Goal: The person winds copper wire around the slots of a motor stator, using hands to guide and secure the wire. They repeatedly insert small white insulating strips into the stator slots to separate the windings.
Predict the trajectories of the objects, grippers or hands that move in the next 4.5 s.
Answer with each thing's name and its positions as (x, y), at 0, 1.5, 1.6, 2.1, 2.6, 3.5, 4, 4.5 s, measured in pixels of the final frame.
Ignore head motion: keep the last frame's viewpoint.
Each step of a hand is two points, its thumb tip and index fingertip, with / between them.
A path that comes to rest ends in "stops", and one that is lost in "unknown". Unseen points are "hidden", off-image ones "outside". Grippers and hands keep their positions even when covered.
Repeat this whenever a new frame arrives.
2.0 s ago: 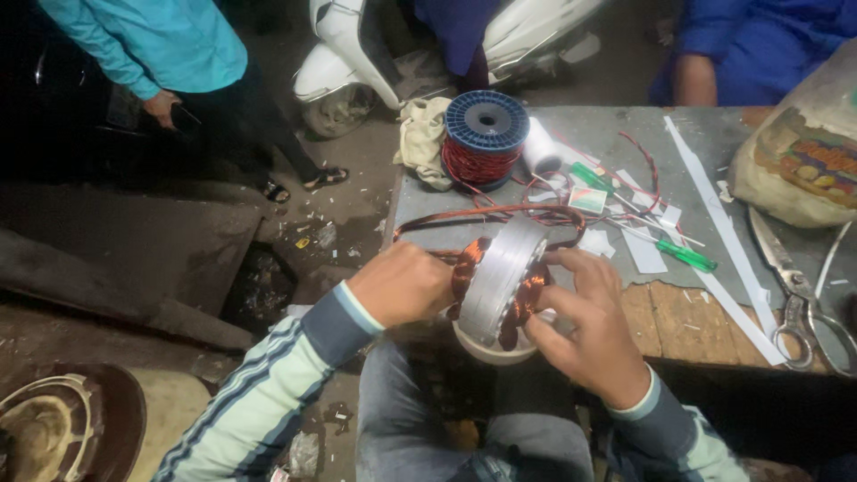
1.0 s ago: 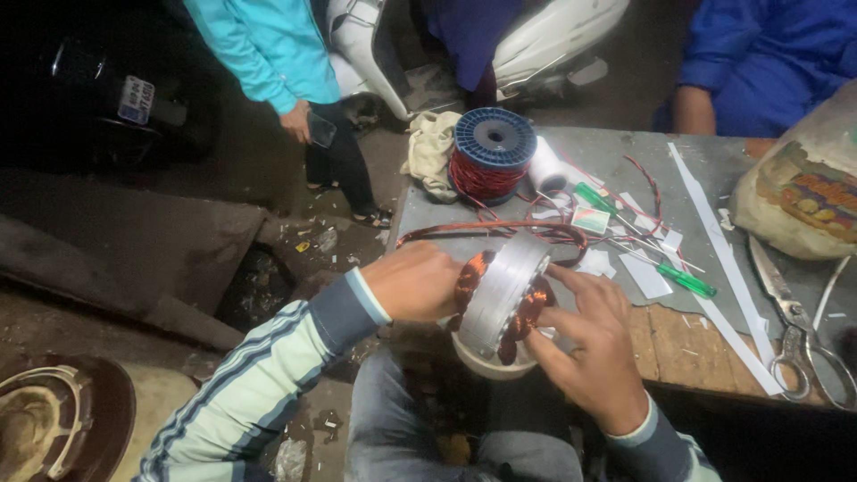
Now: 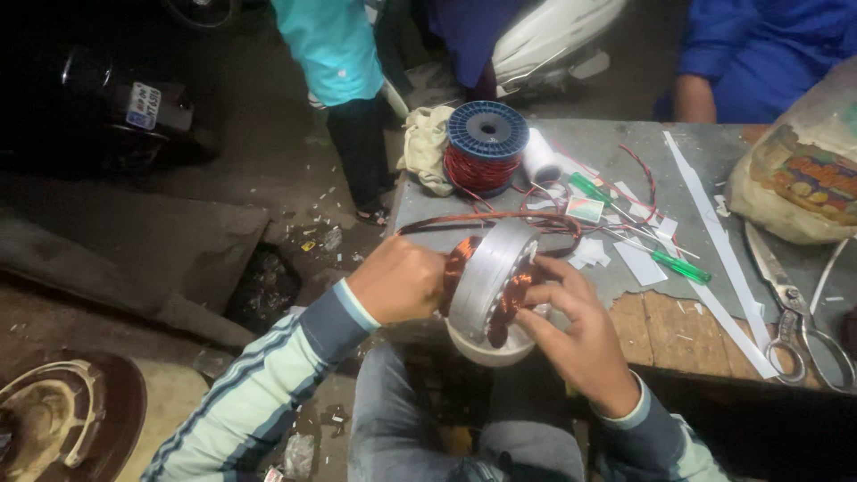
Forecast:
motor stator with copper windings: (491, 283) (493, 289) (492, 296) (503, 290) (511, 289) (511, 284) (504, 284) (504, 284)
left hand: (439, 291)/(430, 285) (447, 296)/(458, 288) (443, 309)/(467, 291) (445, 299)/(439, 285) (439, 307)/(438, 296) (426, 316)/(418, 324) (465, 424)/(473, 411) (487, 434)/(499, 425)
right hand: (522, 319)/(526, 304) (516, 331)/(522, 316) (514, 337)/(518, 319) (517, 331)/(528, 320) (517, 332)/(525, 318) (546, 348)/(534, 324) (586, 288)/(596, 261) (601, 281)/(600, 268)

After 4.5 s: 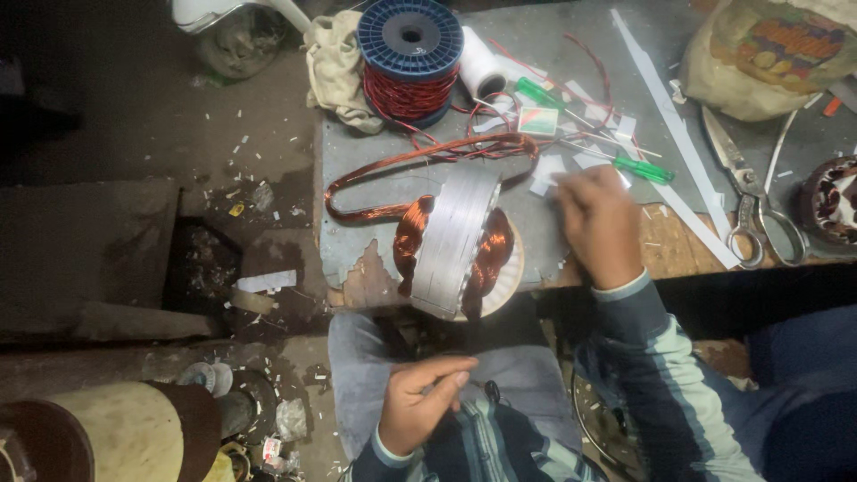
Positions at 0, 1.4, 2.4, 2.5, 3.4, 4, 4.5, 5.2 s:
motor stator with copper windings: (454, 242) (454, 242) (454, 242) (454, 242) (446, 232) (448, 236) (450, 235) (448, 221)
small white insulating strip: (560, 181) (483, 364) (530, 274) (491, 265) hidden hidden hidden hidden
left hand: (462, 377)/(472, 365) (470, 364)/(469, 342) (335, 304)/(333, 289) (386, 311)/(368, 258) (438, 319)/(385, 286) (447, 320)/(426, 267) (443, 319)/(428, 268) (411, 315)/(391, 271)
right hand: (556, 194)/(554, 179) (501, 369)/(496, 351) (553, 286)/(552, 273) (516, 272)/(516, 259) (493, 270)/(494, 254) (500, 265)/(497, 251) (500, 277)/(496, 261) (508, 259)/(504, 245)

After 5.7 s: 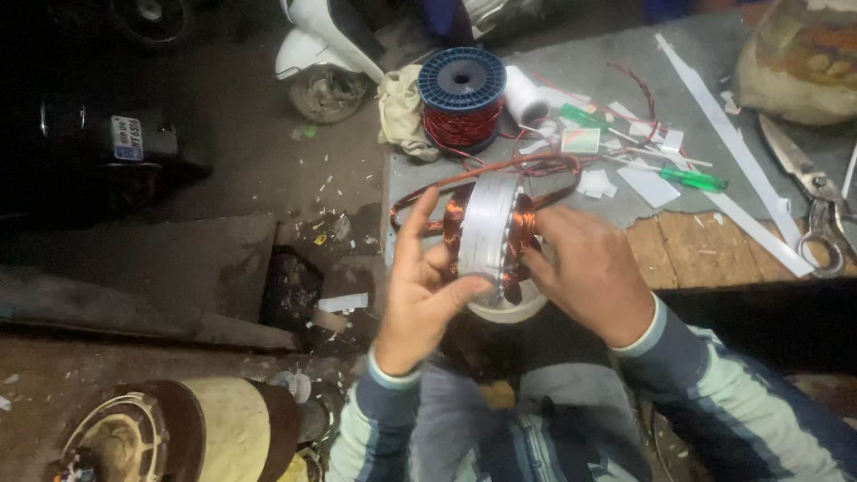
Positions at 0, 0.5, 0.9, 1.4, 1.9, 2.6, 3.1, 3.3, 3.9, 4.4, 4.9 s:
motor stator with copper windings: (487, 237) (487, 235) (483, 242) (487, 239) (481, 242) (473, 240) (475, 249) (482, 244) (526, 253) (573, 263) (605, 240)
left hand: (480, 285)/(428, 197) (454, 252)/(472, 220) (460, 249)/(472, 221) (442, 251)/(472, 220) (440, 257)/(475, 229) (456, 229)/(458, 216) (467, 229)/(472, 213) (457, 218)/(471, 195) (438, 270)/(444, 260) (420, 289)/(447, 275) (488, 289)/(478, 259)
right hand: (525, 252)/(536, 226) (528, 253)/(524, 215) (530, 255)/(526, 235) (549, 240)/(535, 214) (541, 262)/(525, 244) (533, 232)/(531, 173) (529, 237)/(529, 184) (530, 232)/(530, 182) (582, 239)/(560, 228) (578, 244)/(551, 234) (551, 257)/(529, 248)

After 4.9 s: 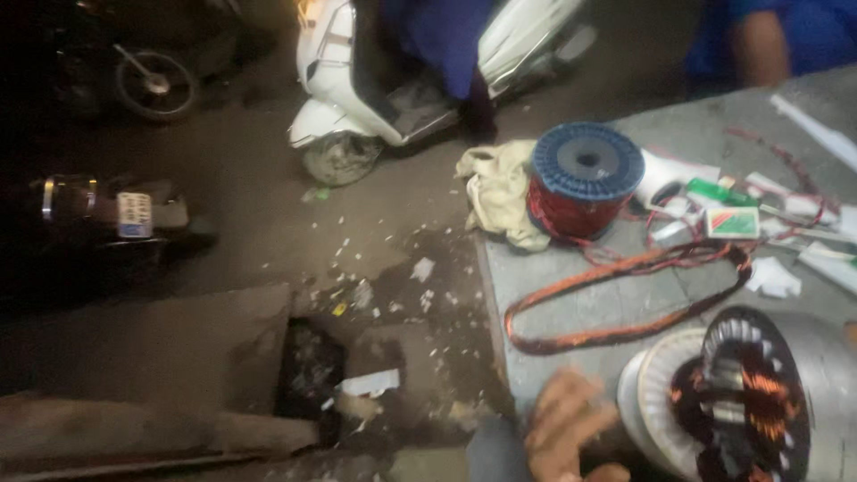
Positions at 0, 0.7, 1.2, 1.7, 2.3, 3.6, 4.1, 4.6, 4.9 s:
motor stator with copper windings: (763, 402) (775, 404) (686, 414) (661, 426) (679, 446) (661, 446) (662, 441) (660, 447) (636, 435)
left hand: (622, 463)/(603, 419) (612, 435)/(613, 425) (564, 428)/(562, 404) (622, 454)/(614, 430) (623, 454)/(615, 436) (676, 443)/(670, 422) (662, 436)/(673, 401) (656, 442)/(665, 407) (643, 408)/(641, 385)
right hand: (685, 414)/(648, 396) (693, 391)/(660, 374) (717, 399)/(677, 372) outside/(848, 378) outside/(804, 368) (786, 476)/(795, 448) (789, 472)/(793, 445) (799, 479)/(804, 460) (772, 466)/(788, 444)

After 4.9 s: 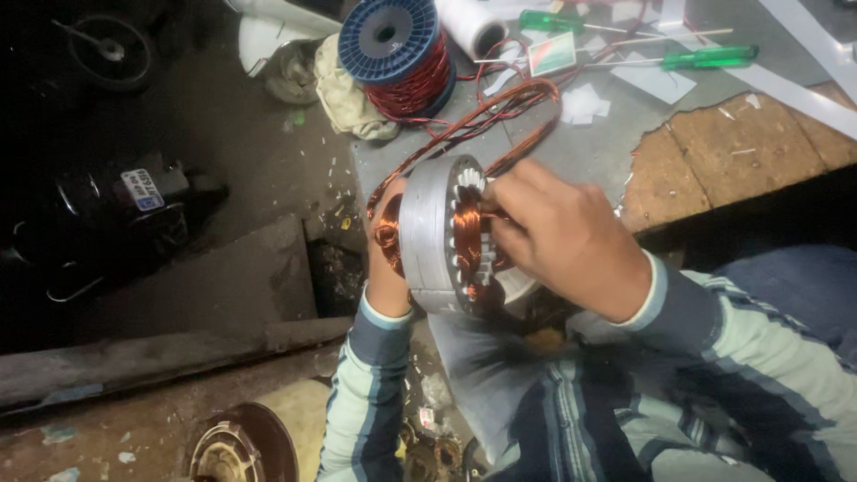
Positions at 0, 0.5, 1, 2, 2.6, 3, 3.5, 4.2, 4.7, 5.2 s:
motor stator with copper windings: (438, 234) (434, 240) (429, 251) (432, 248) (444, 241) (453, 236) (443, 241) stops
small white insulating strip: hidden hidden hidden hidden hidden hidden hidden (615, 120) (542, 322) (534, 322)
left hand: (434, 212)/(433, 195) (420, 244)/(412, 209) (425, 251)/(412, 224) (412, 257)/(399, 216) (424, 247)/(414, 220) (448, 242)/(446, 210) (393, 302)/(392, 288) (475, 321)/(474, 309) (543, 335)/(536, 307) (534, 343)/(531, 311)
right hand: (495, 224)/(499, 204) (492, 234)/(497, 217) (491, 237)/(485, 219) (493, 223)/(495, 212) (500, 221)/(464, 150) (506, 209)/(471, 152) (612, 127)/(608, 101) (633, 107)/(624, 82) (554, 318)/(545, 309) (542, 332)/(537, 308)

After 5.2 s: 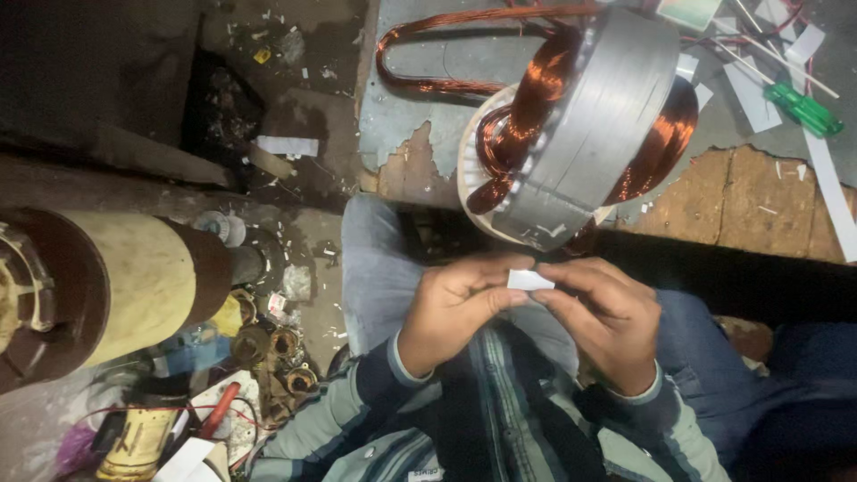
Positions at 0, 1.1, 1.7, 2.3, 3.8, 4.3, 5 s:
motor stator with copper windings: (596, 131) (596, 131) (596, 131) (596, 131) (569, 126) (561, 129) (545, 135)
small white insulating strip: (530, 280) (645, 219) (540, 278) (642, 149) hidden hidden hidden
left hand: (517, 300)/(526, 267) (550, 317)/(558, 278) (523, 291)/(532, 263) (459, 116)/(463, 87) (533, 89)/(556, 81) (553, 93)/(594, 43) (532, 96)/(571, 51)
right hand: (539, 294)/(549, 268) (635, 252)/(648, 240) (552, 294)/(563, 270) (657, 172)/(670, 159) (629, 148)/(647, 126) (621, 157)/(636, 142) (601, 139)/(622, 55)

